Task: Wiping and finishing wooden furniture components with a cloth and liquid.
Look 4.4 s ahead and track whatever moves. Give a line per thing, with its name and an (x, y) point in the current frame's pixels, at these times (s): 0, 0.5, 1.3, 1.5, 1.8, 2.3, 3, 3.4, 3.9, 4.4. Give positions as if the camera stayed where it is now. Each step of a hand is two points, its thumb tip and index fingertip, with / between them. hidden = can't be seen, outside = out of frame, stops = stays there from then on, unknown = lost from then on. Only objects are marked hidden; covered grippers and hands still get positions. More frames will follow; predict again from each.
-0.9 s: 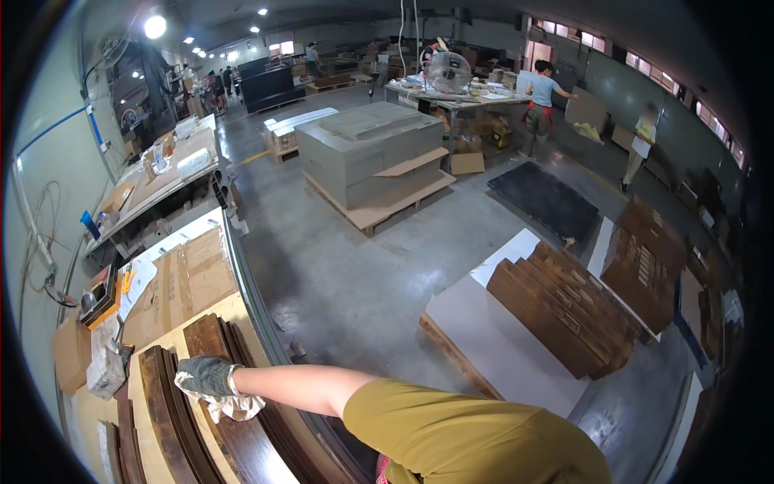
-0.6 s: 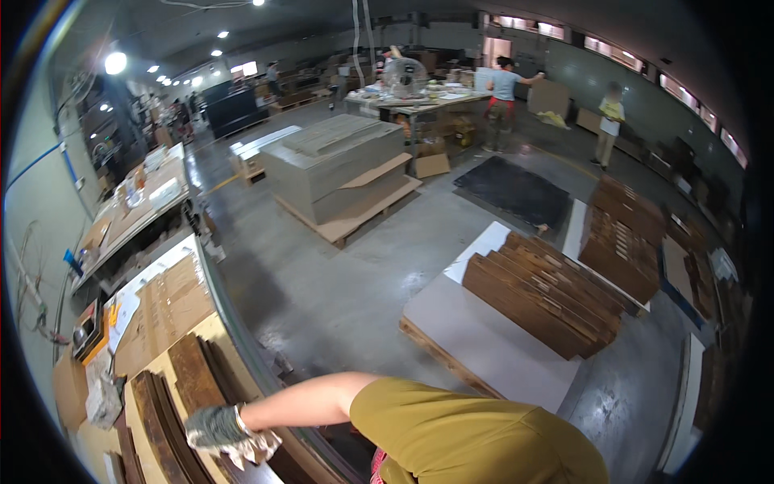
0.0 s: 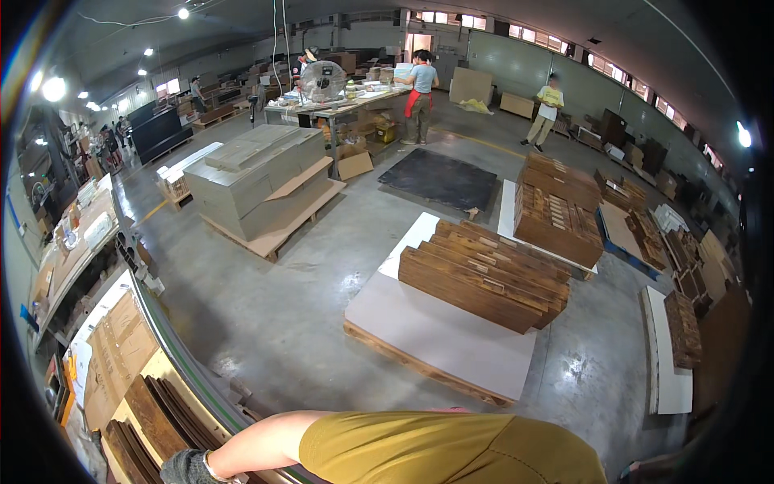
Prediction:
stained white wiping rag: outside outside (128, 400) (115, 454) (131, 479) hidden hidden hidden outside (155, 474)
right hand: outside outside/(187, 480) (105, 411)/(103, 402) (115, 450)/(112, 451) (140, 483)/outside unknown

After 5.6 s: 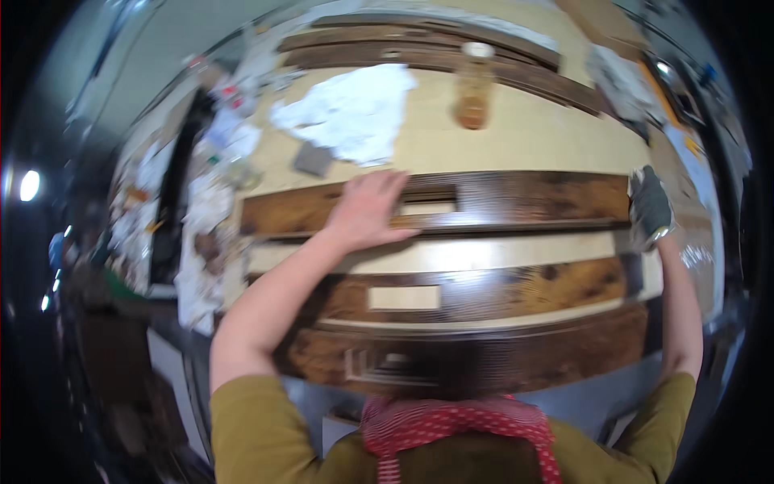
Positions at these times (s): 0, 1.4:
stained white wiping rag: (637, 206) (283, 213)
left hand: (410, 233)/(401, 173) (256, 201)/(278, 209)
right hand: (637, 185)/(638, 165) (256, 242)/(255, 232)

